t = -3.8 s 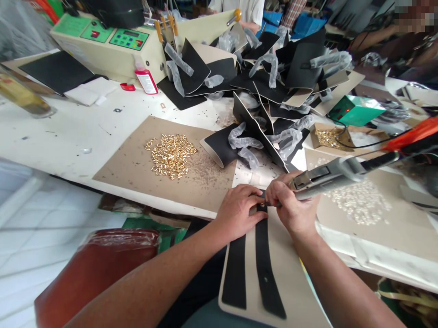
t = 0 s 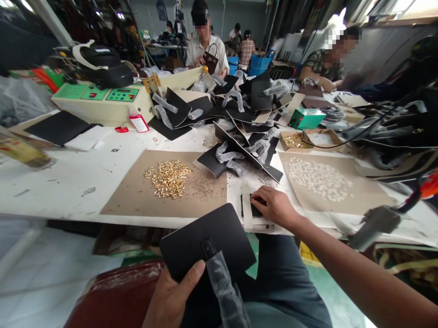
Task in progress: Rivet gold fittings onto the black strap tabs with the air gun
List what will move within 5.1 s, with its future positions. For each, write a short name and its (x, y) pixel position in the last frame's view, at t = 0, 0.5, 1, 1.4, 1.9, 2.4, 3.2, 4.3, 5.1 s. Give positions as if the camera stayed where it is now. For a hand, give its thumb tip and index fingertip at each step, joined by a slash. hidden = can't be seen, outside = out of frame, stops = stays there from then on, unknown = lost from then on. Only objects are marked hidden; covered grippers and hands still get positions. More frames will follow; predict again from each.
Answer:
beige and black strapped bag panel: (207, 251) (215, 251) (216, 249) (216, 242) (268, 258) (274, 275) (263, 244) (263, 237) (262, 231)
small gold fitting: (252, 198) (254, 200) (254, 201) (257, 204) (263, 202) (263, 202) hidden hidden hidden
left hand: (202, 260)/(199, 244) (209, 261)/(202, 241) (210, 259)/(203, 240) (212, 248)/(208, 236) (289, 306)/(259, 232) (260, 233)/(248, 214) (252, 196)/(245, 186) (249, 196)/(244, 183) (253, 202)/(256, 195)
right hand: (254, 200)/(253, 200) (256, 203)/(254, 203) (256, 203)/(253, 203) (259, 203)/(256, 197) (267, 274)/(253, 243) (271, 233)/(262, 232) (263, 199)/(266, 206) (262, 199)/(264, 203) (262, 197)/(263, 199)

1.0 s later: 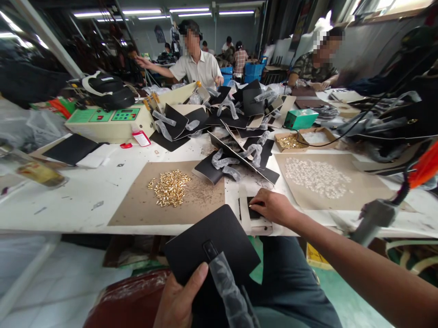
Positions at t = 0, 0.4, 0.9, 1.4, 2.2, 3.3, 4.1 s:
beige and black strapped bag panel: (212, 252) (211, 245) (255, 257) (269, 275) (260, 245) (260, 239) (259, 233)
left hand: (205, 261)/(201, 245) (205, 250)/(205, 240) (276, 301)/(248, 233) (255, 235)/(244, 217) (248, 199)/(241, 190) (245, 199)/(240, 188) (250, 205)/(252, 198)
right hand: (252, 206)/(250, 206) (254, 206)/(251, 200) (250, 269)/(242, 244) (265, 234)/(258, 233) (259, 201)/(262, 208) (258, 201)/(260, 206) (257, 199)/(259, 201)

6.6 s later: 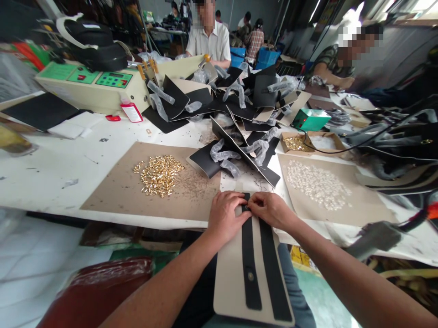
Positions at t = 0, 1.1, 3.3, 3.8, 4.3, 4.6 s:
grey air rivet gun: (375, 240) (375, 240) (285, 176) (273, 173) (266, 174) (308, 170)
right hand: (252, 205)/(252, 210) (251, 207)/(253, 211) (255, 182)/(254, 180) (245, 184)/(252, 191) (237, 187)/(247, 193) (275, 180)/(271, 182)

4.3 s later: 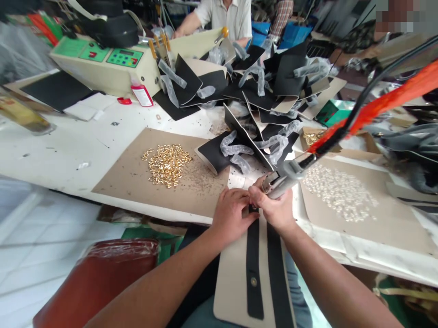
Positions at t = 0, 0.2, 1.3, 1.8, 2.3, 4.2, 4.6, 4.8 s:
grey air rivet gun: (284, 179) (344, 183) (391, 261) stops
beige and black strapped bag panel: (252, 264) (255, 262) (313, 261) outside hidden hidden hidden hidden
beige and black strapped bag panel: hidden hidden hidden hidden hidden (217, 274) (169, 286) (179, 273)
right hand: (247, 189)/(258, 195) (295, 189)/(289, 188) (384, 304)/(326, 258) unknown

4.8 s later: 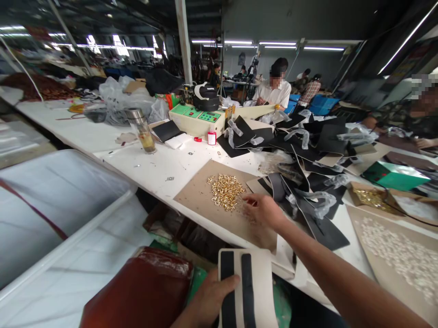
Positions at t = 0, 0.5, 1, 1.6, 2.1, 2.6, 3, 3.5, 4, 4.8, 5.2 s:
beige and black strapped bag panel: (246, 288) (246, 284) (249, 286) (274, 298) (264, 265) (254, 246) (271, 279) (272, 286) (276, 286) (276, 286) (282, 305)
curled beige strapped bag panel: (267, 189) (267, 189) (267, 189) (290, 230) (281, 227) (282, 178) (272, 186) stops
black bag panel with wrapped handle: (320, 219) (320, 219) (320, 219) (321, 210) (310, 207) (336, 204) (331, 215) stops
small gold fitting: hidden hidden (236, 195) hidden hidden hidden (314, 212) (318, 245) (312, 245) (312, 244) (323, 251)
left hand: (240, 275)/(243, 272) (240, 274)/(243, 270) (244, 278)/(248, 277) (257, 246)/(257, 242) (259, 244)/(253, 240) (251, 233)/(242, 229) (258, 239)/(259, 238) (273, 226)/(275, 228) (273, 226)/(274, 226) (274, 226)/(274, 225) (279, 238)/(279, 236)
right hand: (245, 205)/(241, 201) (241, 200)/(235, 198) (238, 199)/(238, 199) (321, 241)/(319, 240) (298, 216)/(296, 217) (289, 173)/(288, 174) (315, 213)/(314, 213) (321, 248)/(320, 248) (314, 246)/(314, 249) (315, 247)/(310, 247) (328, 250)/(323, 239)

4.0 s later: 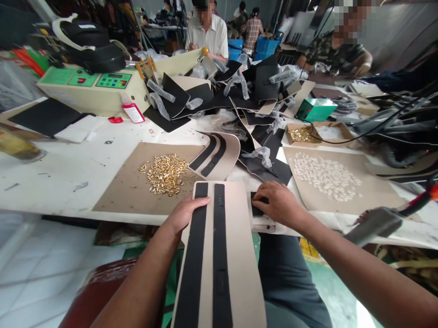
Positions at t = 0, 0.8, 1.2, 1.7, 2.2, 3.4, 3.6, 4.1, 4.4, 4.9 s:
beige and black strapped bag panel: (219, 258) (219, 257) (223, 274) (272, 297) (272, 270) (271, 253) (270, 249) (269, 243) stops
small gold fitting: (253, 200) (252, 200) (257, 205) (261, 202) hidden hidden hidden hidden hidden hidden
left hand: (211, 202)/(216, 199) (211, 201)/(216, 198) (214, 213)/(218, 209) (256, 248)/(260, 243) (258, 213)/(256, 213) (256, 204)/(254, 208) (255, 200)/(254, 203) (252, 197)/(253, 198) (253, 196)/(253, 195) (251, 197)/(252, 192)
right hand: (254, 201)/(255, 203) (255, 201)/(252, 203) (260, 202)/(258, 193) (268, 249)/(262, 244) (268, 216)/(266, 216) (264, 204)/(268, 214) (264, 200)/(267, 208) (262, 199)/(265, 203) (262, 198)/(265, 202) (261, 199)/(264, 200)

